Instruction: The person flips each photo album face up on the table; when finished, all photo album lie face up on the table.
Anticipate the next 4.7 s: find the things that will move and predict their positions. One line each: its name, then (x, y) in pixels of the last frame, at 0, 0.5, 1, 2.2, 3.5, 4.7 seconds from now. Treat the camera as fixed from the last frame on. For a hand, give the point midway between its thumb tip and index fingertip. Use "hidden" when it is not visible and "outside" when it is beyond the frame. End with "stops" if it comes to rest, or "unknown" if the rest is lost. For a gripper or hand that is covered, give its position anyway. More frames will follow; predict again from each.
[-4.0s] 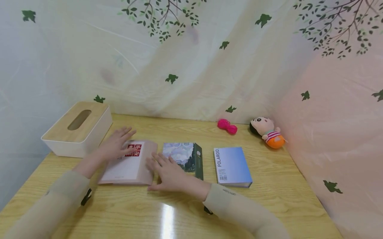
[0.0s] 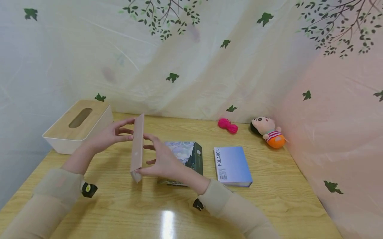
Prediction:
pink photo album with red characters: (138, 149) (135, 149) (131, 152) (128, 156) (131, 161) (130, 161)
left hand: (136, 128) (135, 127) (135, 129) (124, 136) (125, 151) (134, 147)
right hand: (139, 151) (137, 152) (134, 157) (136, 168) (143, 174) (156, 170)

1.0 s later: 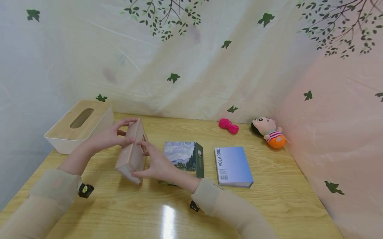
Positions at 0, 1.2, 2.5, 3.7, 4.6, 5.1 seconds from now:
pink photo album with red characters: (132, 152) (129, 156) (132, 161) stops
left hand: (137, 130) (125, 136) (126, 151) (135, 147) (176, 164) (182, 173)
right hand: (135, 158) (138, 168) (144, 174) (157, 170) (196, 147) (197, 148)

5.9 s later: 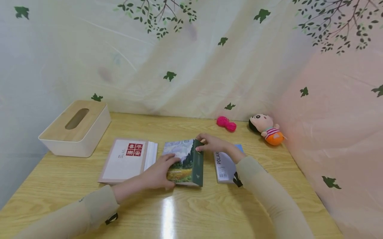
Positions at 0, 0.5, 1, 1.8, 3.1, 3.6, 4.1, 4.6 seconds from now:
green landscape painting photo album: (183, 163) (186, 159) (188, 157) (188, 154) (184, 154) (181, 155) stops
left hand: (178, 171) (180, 169) (182, 166) (183, 162) (180, 156) (176, 148) (171, 149) (170, 152)
right hand: (196, 145) (196, 140) (198, 136) (201, 133) (188, 139) (189, 152) (189, 156) (191, 157)

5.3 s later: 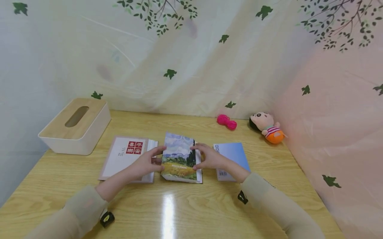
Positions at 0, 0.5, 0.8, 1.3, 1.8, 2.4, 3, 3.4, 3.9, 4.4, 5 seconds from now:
blue Polaroid photo album: (232, 161) (232, 161) (232, 161) (232, 161) (232, 161) (232, 161) (233, 162) (232, 162) (231, 160) (231, 158) (226, 156)
left hand: (166, 157) (165, 161) (164, 158) (180, 155) (206, 157) (219, 162) (216, 168) (215, 168) (215, 167) (220, 162) (221, 148)
right hand: (191, 158) (191, 159) (195, 157) (214, 147) (237, 139) (243, 146) (241, 149) (241, 148) (241, 144) (239, 141) (234, 138)

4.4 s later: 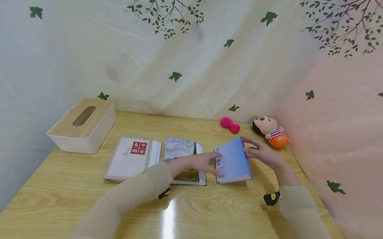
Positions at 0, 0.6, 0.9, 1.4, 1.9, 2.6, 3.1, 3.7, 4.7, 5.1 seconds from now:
blue Polaroid photo album: (234, 161) (229, 158) (226, 157) (224, 157) (224, 157) (222, 152) (224, 153) (227, 156) (230, 162) (230, 162)
left hand: (223, 164) (224, 150) (222, 147) (221, 146) (220, 146) (219, 144) (219, 145) (216, 148) (213, 159) (213, 160)
right hand: (242, 143) (237, 141) (234, 141) (231, 143) (230, 144) (229, 144) (234, 142) (236, 147) (238, 157) (239, 156)

